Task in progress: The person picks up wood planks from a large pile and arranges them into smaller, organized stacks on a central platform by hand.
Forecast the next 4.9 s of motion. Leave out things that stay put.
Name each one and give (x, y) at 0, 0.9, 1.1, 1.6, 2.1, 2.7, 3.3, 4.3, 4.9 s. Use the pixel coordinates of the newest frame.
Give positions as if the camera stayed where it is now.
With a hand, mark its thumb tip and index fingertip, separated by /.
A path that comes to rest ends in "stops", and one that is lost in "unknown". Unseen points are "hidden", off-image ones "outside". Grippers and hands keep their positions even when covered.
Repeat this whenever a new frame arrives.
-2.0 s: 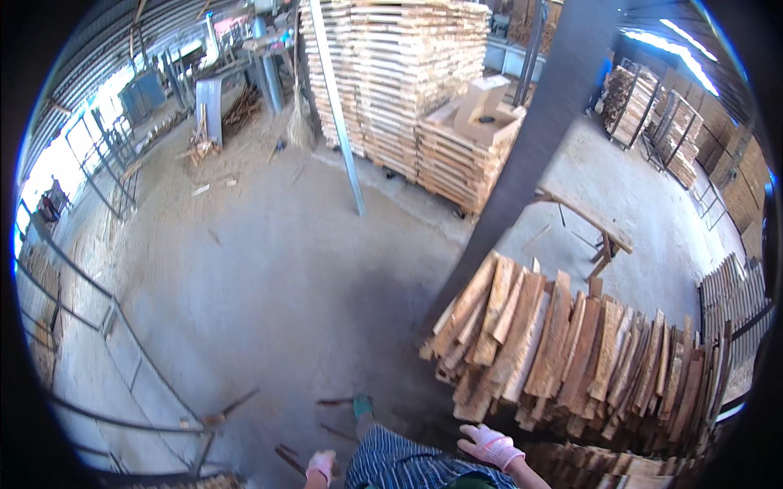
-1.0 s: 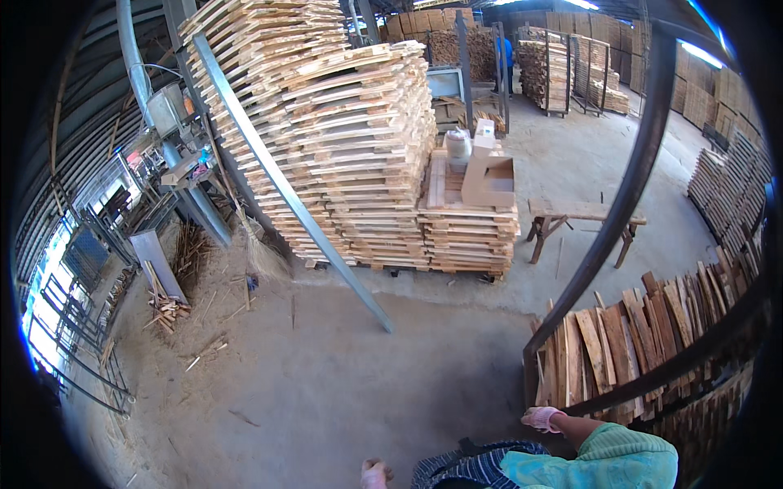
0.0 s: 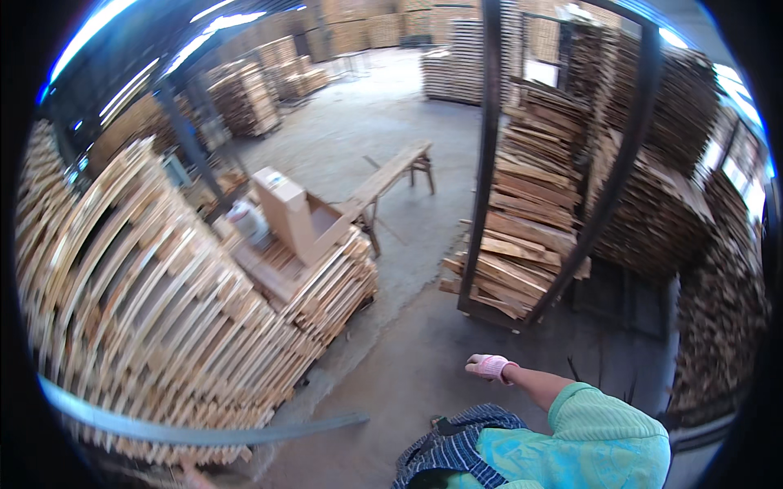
long galvanized square metal tube: (184, 435) (184, 435) (196, 461) (202, 270) (333, 123) (367, 93) (387, 73) (421, 57) (451, 49)
left hand: (175, 457)/(174, 458) (167, 455)/(162, 445) (187, 455)/(175, 439) (283, 313)/(271, 290) (363, 122)/(360, 119) (372, 72)/(378, 72) (390, 55)/(391, 54) (420, 43)/(424, 42) (453, 39)/(454, 37)
right hand: (466, 370)/(469, 368) (392, 428)/(399, 415) (291, 452)/(267, 413) (312, 382)/(311, 362) (361, 224)/(369, 206) (385, 142)/(404, 120) (405, 115)/(414, 98) (432, 82)/(434, 74) (461, 70)/(465, 63)

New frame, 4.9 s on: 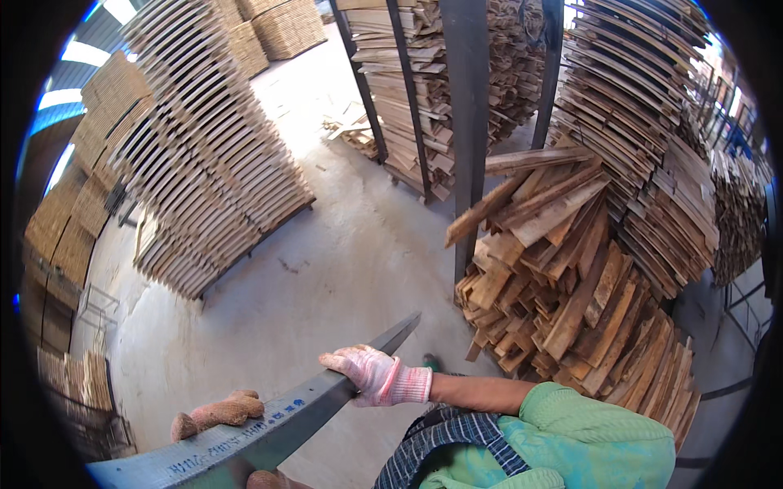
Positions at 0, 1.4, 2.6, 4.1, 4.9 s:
long galvanized square metal tube: (263, 436) (461, 57) (655, 102) (647, 112) (609, 140)
left hand: (248, 475)/(195, 401) (439, 56)/(451, 44) (573, 93)/(586, 86) (537, 84)/(549, 73) (530, 83)/(545, 68)
right hand: (350, 396)/(322, 358) (448, 127)/(477, 117) (545, 134)/(569, 142) (506, 133)/(531, 140) (504, 126)/(529, 130)

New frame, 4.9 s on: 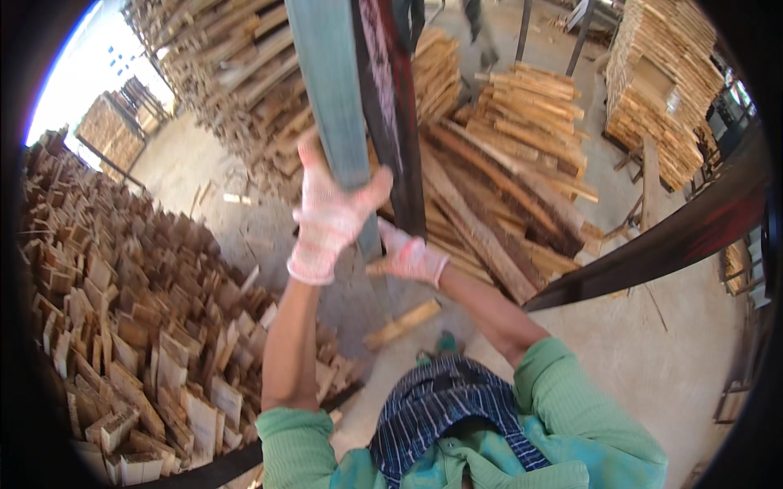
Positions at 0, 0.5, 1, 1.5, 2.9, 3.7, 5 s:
long galvanized square metal tube: (339, 116) (370, 150) (369, 165) (394, 61) (345, 109) stops
short pale wood plank: (401, 324) (401, 324) (401, 324) (401, 324) (401, 324) (401, 327) (466, 370)
left hand: (387, 174)/(328, 131) (413, 178)/(342, 136) (420, 212)/(347, 166) (421, 233)/(363, 196) (452, 395)/(439, 390) (441, 367)/(432, 359) (447, 394)/(440, 390)
right hand: (365, 272)/(362, 226) (392, 269)/(387, 239) (387, 278)/(392, 239) (389, 271)/(406, 230) (459, 388)/(462, 379) (428, 326)/(422, 310) (492, 389)/(496, 381)

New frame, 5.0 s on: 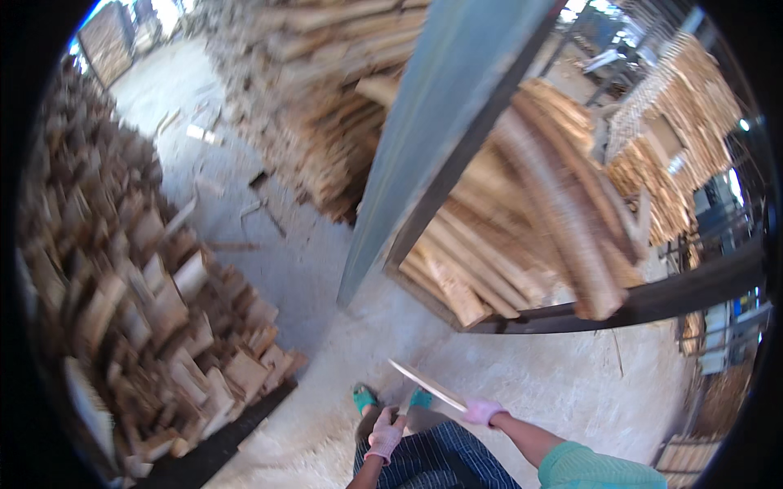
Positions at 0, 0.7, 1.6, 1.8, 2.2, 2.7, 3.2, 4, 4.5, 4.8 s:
short pale wood plank: (438, 391) (626, 419) (679, 267) (679, 232) (674, 146) (619, 151) (630, 156) (630, 156) hidden hidden
long tan wood plank: (445, 279) (445, 279) (442, 277) (447, 276) (459, 275) (456, 239) (414, 224) hidden hidden hidden
left hand: (405, 416)/(394, 408) (493, 273)/(456, 262) (519, 231)/(496, 211) (508, 237)/(485, 217) (541, 202)/(518, 172) (543, 167)/(516, 147) (525, 177)/(482, 173) (575, 255)/(564, 265) (606, 177)/(600, 181) (604, 180)/(600, 183)
right hand: (461, 414)/(464, 404) (593, 428)/(593, 425) (642, 333)/(648, 306) (647, 304)/(653, 275) (664, 248)/(653, 209) (605, 239)/(597, 209) (627, 232)/(610, 207) (606, 280)/(594, 275) (598, 236)/(589, 235) (608, 205)/(600, 204)

